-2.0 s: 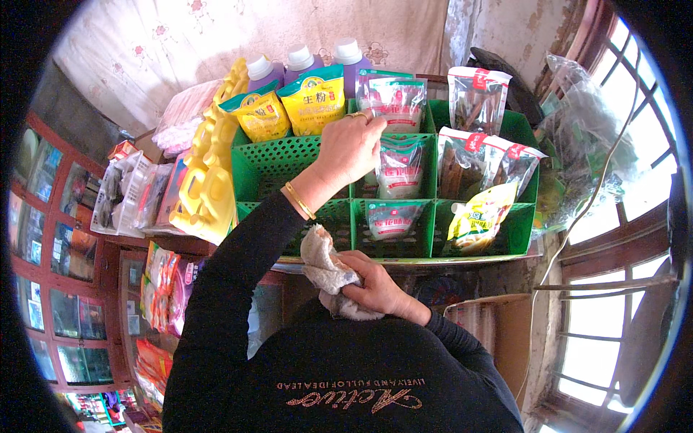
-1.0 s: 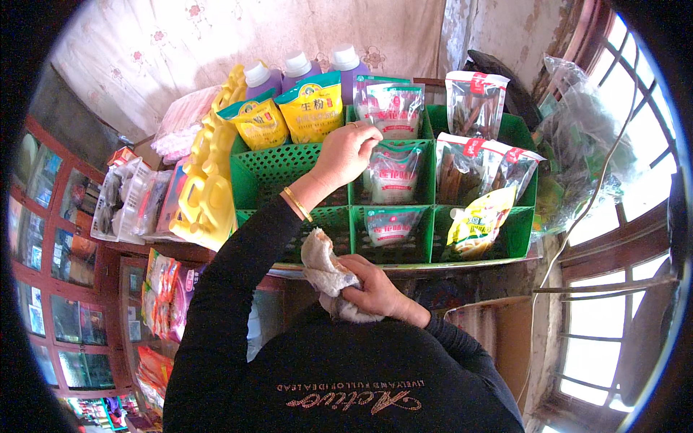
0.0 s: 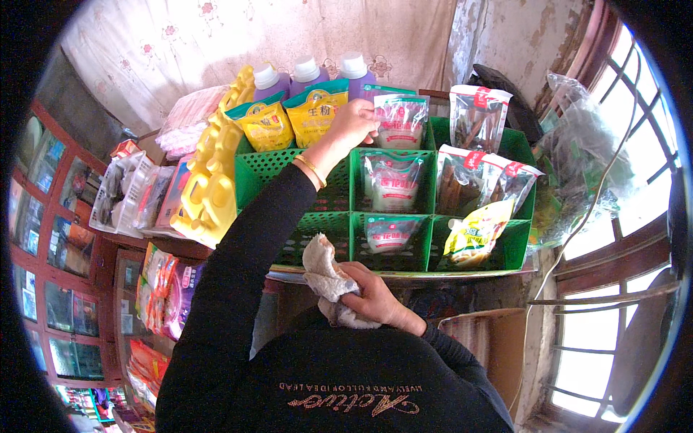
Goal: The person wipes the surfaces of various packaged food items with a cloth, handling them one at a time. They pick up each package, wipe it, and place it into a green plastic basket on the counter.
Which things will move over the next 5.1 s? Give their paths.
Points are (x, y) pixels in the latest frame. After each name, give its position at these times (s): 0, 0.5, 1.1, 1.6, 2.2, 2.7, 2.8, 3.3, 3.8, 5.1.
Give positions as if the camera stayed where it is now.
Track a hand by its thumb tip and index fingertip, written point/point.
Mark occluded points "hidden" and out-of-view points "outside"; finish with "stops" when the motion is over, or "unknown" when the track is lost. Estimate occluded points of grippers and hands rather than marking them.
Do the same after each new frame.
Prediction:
stained white cloth: (330, 284) (331, 283) (332, 284) (365, 259) (339, 255) (272, 257) (258, 265) (270, 257) (257, 253) (300, 277)
green-topped white seasoning packet: (400, 121) (403, 121) (365, 99) (289, 179) (250, 242) (236, 240) (226, 226) (239, 231) hidden (249, 251)
left hand: (379, 122)/(378, 113) (384, 116)/(382, 120) (329, 87)/(336, 94) (247, 162)/(256, 160) (268, 268)/(243, 222) (258, 264)/(252, 235) (253, 261)/(245, 230) (262, 256)/(260, 229) (271, 274)/(273, 248) (226, 233)/(242, 234)
right hand: (344, 297)/(334, 266) (346, 297)/(336, 265) (345, 298)/(334, 268) (394, 244)/(369, 244) (355, 250)/(343, 242) (298, 287)/(269, 241) (290, 290)/(255, 252) (298, 284)/(268, 249) (285, 266)/(254, 238) (304, 295)/(291, 262)

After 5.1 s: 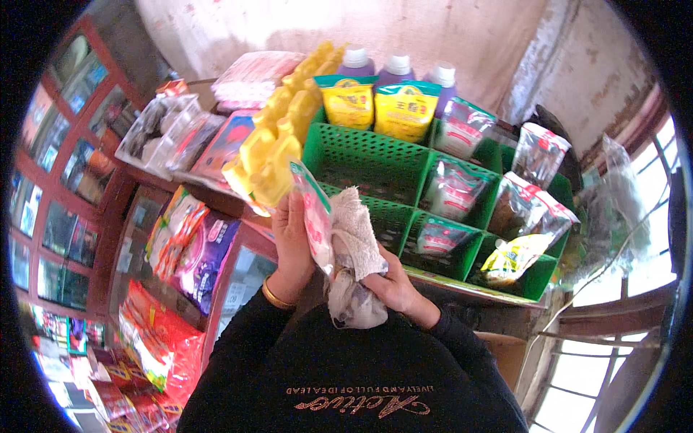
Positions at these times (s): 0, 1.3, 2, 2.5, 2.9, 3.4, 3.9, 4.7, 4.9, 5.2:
stained white cloth: (355, 258) (406, 259) (403, 259) (401, 264) (394, 267) (397, 269) (394, 265) (415, 250) (427, 236) (408, 228)
green-topped white seasoning packet: (315, 219) (471, 137) (470, 142) (466, 141) (468, 141) (474, 138) (481, 139) stops
green-topped white seasoning packet: (462, 128) (462, 128) (462, 128) (462, 128) (462, 128) (476, 109) (471, 111) (416, 123) (382, 155) (332, 180)
left hand: (294, 195)/(310, 200) (460, 135)/(463, 134) (439, 125)/(452, 120) (448, 126)/(440, 120) (453, 135)/(447, 127) (460, 110)/(451, 106) (459, 112)/(458, 114) (392, 89)/(398, 91) (344, 125)/(358, 124) (321, 175)/(339, 156)
right hand: (356, 276)/(349, 241) (419, 271)/(412, 249) (415, 269)/(407, 249) (415, 273)/(405, 253) (409, 277)/(399, 254) (411, 278)/(399, 257) (408, 273)/(396, 254) (441, 261)/(424, 241) (451, 244)/(426, 235) (433, 233)/(415, 222)

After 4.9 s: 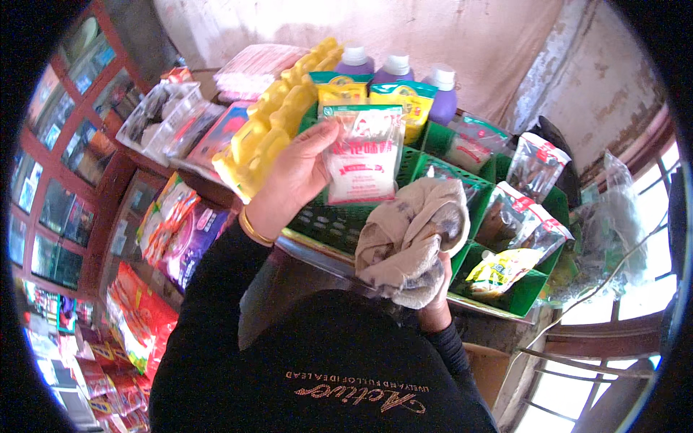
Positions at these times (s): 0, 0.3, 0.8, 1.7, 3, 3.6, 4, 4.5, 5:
stained white cloth: (412, 240) (392, 231) (303, 250) (391, 204) (304, 288) (321, 283) (348, 274) (359, 266) (371, 262)
green-topped white seasoning packet: (364, 155) (316, 177) (289, 179) (336, 239) (280, 183) (436, 115) (442, 123) (443, 137) (470, 141)
left hand: (329, 123)/(344, 121) (302, 171)/(323, 154) (276, 187)/(294, 174) (305, 205)/(330, 221) (236, 192)/(246, 189) (427, 79)/(428, 88) (435, 92)/(440, 99) (434, 112)/(433, 105) (512, 164)/(513, 162)
right hand: (436, 250)/(411, 239) (416, 237)/(400, 225) (324, 288)/(308, 246) (387, 247)/(395, 217) (359, 317)/(342, 317) (336, 308)/(326, 274) (359, 302)/(354, 264) (365, 295)/(364, 257) (374, 291)/(376, 252)

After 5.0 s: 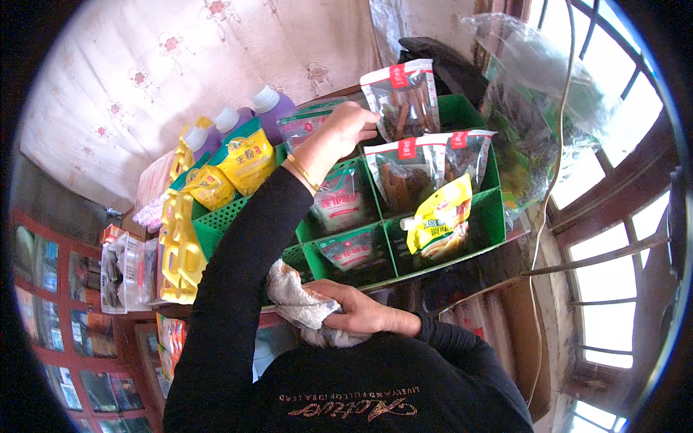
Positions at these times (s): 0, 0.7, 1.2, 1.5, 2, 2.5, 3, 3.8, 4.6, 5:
stained white cloth: (301, 303) (308, 300) (363, 255) (330, 249) (225, 306) (225, 333) (221, 292) (276, 261) (242, 329) (322, 315)
clear red-labelled spice bag: (402, 100) (387, 77) (223, 208) (208, 300) (184, 318) (188, 322) (192, 334) (184, 326) (249, 350) (252, 317)
left hand: (379, 115)/(381, 112) (353, 60)/(363, 67) (200, 218)/(217, 208) (225, 311)/(231, 288) (221, 331)/(209, 311) (237, 329)/(209, 308) (241, 348)/(222, 318) (196, 334)/(197, 319) (246, 305)/(261, 288) (238, 314)/(239, 290)
right hand: (322, 324)/(300, 293) (325, 318)/(305, 286) (379, 241)/(357, 239) (340, 240)/(330, 240) (249, 314)/(222, 284) (244, 343)/(219, 319) (243, 299)/(211, 279) (286, 273)/(279, 241) (260, 354)/(238, 326) (318, 290)/(309, 262)

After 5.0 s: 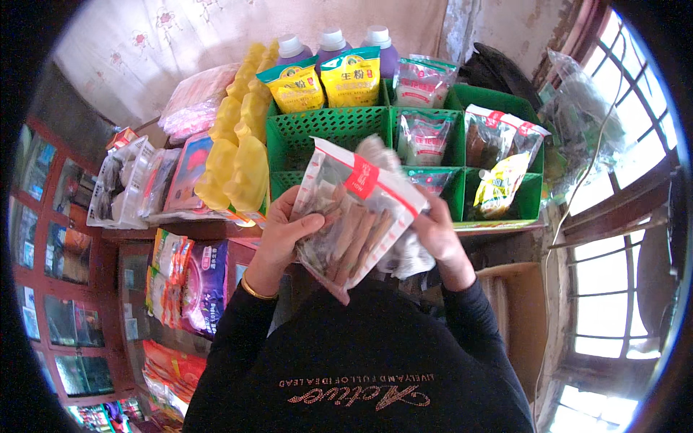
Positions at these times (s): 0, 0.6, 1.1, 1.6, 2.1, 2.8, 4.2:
stained white cloth: (403, 238) (344, 191) (400, 244) (413, 243) (430, 241) (428, 250) (385, 260)
clear red-labelled spice bag: (352, 216) (341, 252) (369, 124) (489, 62) (493, 90) (489, 86) (486, 91)
clear red-labelled spice bag: (488, 136) (488, 136) (488, 136) (488, 136) (488, 136) (488, 136) (277, 228)
left hand: (322, 216)/(324, 193) (328, 215)/(329, 203) (314, 117)/(321, 114) (470, 54)/(470, 57) (477, 76)/(471, 76) (475, 84)/(464, 84) (285, 198)/(289, 193)
right hand: (408, 211)/(403, 183) (383, 230)/(366, 184) (425, 268)/(412, 236) (437, 272)/(429, 239) (452, 271)/(444, 236) (449, 273)/(441, 242) (380, 250)/(372, 218)

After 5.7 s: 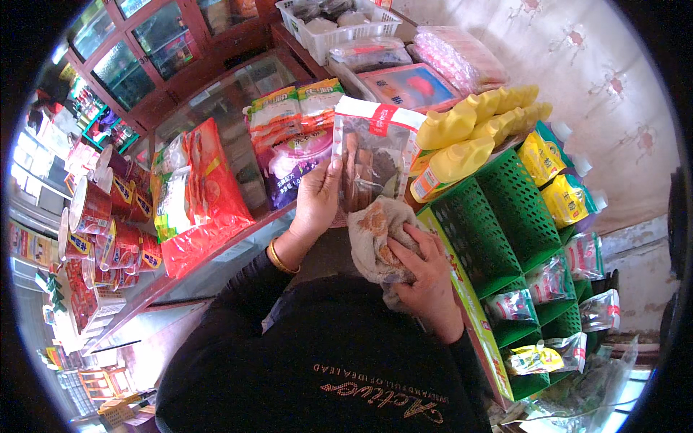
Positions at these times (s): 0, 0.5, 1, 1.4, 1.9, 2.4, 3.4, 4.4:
stained white cloth: (381, 244) (410, 198) (437, 186) (359, 232) (452, 221) (418, 232) (461, 300) (465, 310)
clear red-labelled spice bag: (374, 155) (380, 197) (382, 199) (358, 157) (386, 185) (380, 202) (594, 258) (560, 328)
left hand: (338, 163)/(349, 167) (366, 199)/(375, 193) (359, 198)/(362, 198) (320, 163)/(337, 162) (342, 172)/(361, 174) (387, 185)/(401, 178) (583, 247)/(578, 251) (556, 308)/(559, 308)
right hand: (398, 278)/(394, 241) (426, 233)/(432, 193) (442, 215)/(453, 174) (389, 265)/(375, 228) (460, 232)/(465, 200) (417, 241)/(427, 209) (472, 306)/(473, 284) (476, 312)/(475, 293)

